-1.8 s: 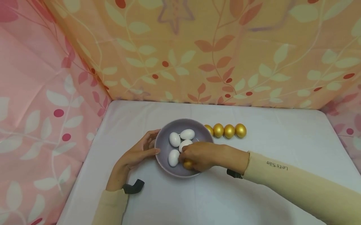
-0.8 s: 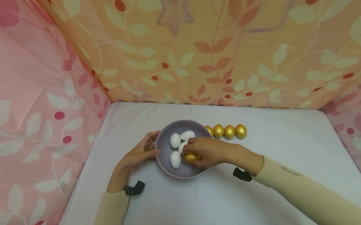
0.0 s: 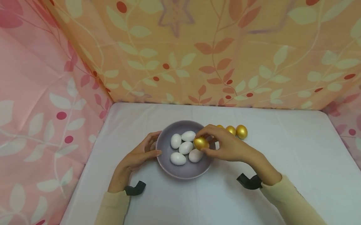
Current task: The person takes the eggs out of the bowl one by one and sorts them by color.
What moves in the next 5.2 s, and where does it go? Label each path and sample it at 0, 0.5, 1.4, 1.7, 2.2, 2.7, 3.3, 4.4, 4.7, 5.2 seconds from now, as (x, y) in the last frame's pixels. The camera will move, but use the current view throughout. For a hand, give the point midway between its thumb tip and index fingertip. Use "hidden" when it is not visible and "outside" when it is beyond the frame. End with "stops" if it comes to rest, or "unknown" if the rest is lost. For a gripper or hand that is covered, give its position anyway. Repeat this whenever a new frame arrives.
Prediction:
golden egg: (201, 144) (214, 139) (240, 130) (248, 128) (254, 129) stops
right hand: (200, 146) (214, 140) (240, 131) (248, 128) (255, 127) (256, 129) (253, 130) (253, 127) (243, 124) (211, 129)

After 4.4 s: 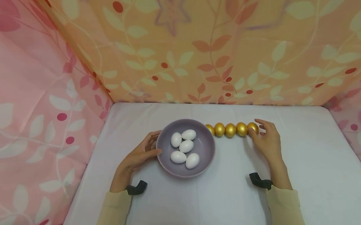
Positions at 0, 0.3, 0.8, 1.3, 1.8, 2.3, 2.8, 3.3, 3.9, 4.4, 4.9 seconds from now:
white egg: (189, 135) (189, 135) (189, 135) (189, 135) (189, 135) (185, 136) (184, 137) (187, 136) (202, 132) (217, 137) (223, 145)
right hand: (253, 125) (242, 122) (210, 128) (189, 133) (184, 136) (185, 139) (183, 139) (185, 139) (199, 133) (216, 137) (221, 144)

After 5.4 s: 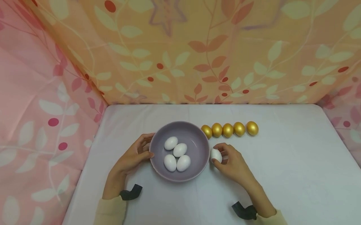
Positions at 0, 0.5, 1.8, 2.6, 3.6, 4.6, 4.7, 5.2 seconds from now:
right hand: (214, 156) (213, 157) (208, 145) (179, 147) (176, 152) (177, 153) (178, 152) (181, 148)

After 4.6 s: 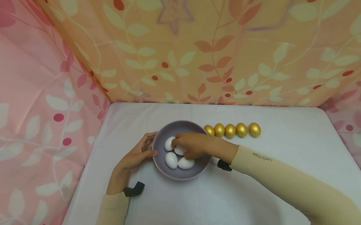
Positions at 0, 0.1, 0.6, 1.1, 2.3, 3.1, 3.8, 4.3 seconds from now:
white egg: (180, 150) (181, 149) (187, 145) (197, 141) (233, 145) (230, 153) (229, 153) (227, 159)
right hand: (179, 152) (180, 151) (184, 147) (193, 143) (229, 145) (227, 152) (227, 151) (227, 144)

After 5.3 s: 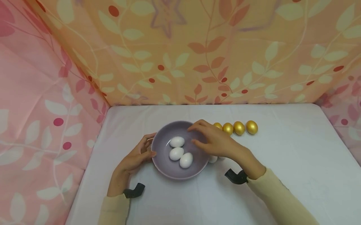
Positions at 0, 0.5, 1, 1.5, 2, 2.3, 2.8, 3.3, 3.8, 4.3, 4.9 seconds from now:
white egg: (177, 142) (177, 142) (176, 143) (176, 143) (178, 144) (181, 142) (186, 140) (197, 140) (209, 140) (223, 145) (232, 146)
right hand: (190, 138) (178, 143) (175, 146) (175, 146) (177, 147) (179, 144) (184, 142) (195, 142) (209, 142) (223, 146) (231, 147)

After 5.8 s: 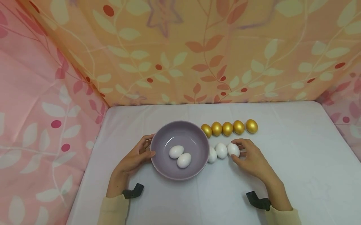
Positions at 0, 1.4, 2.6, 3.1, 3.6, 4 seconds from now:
right hand: (233, 150) (207, 139) (176, 148) (168, 151) (169, 156) (169, 155)

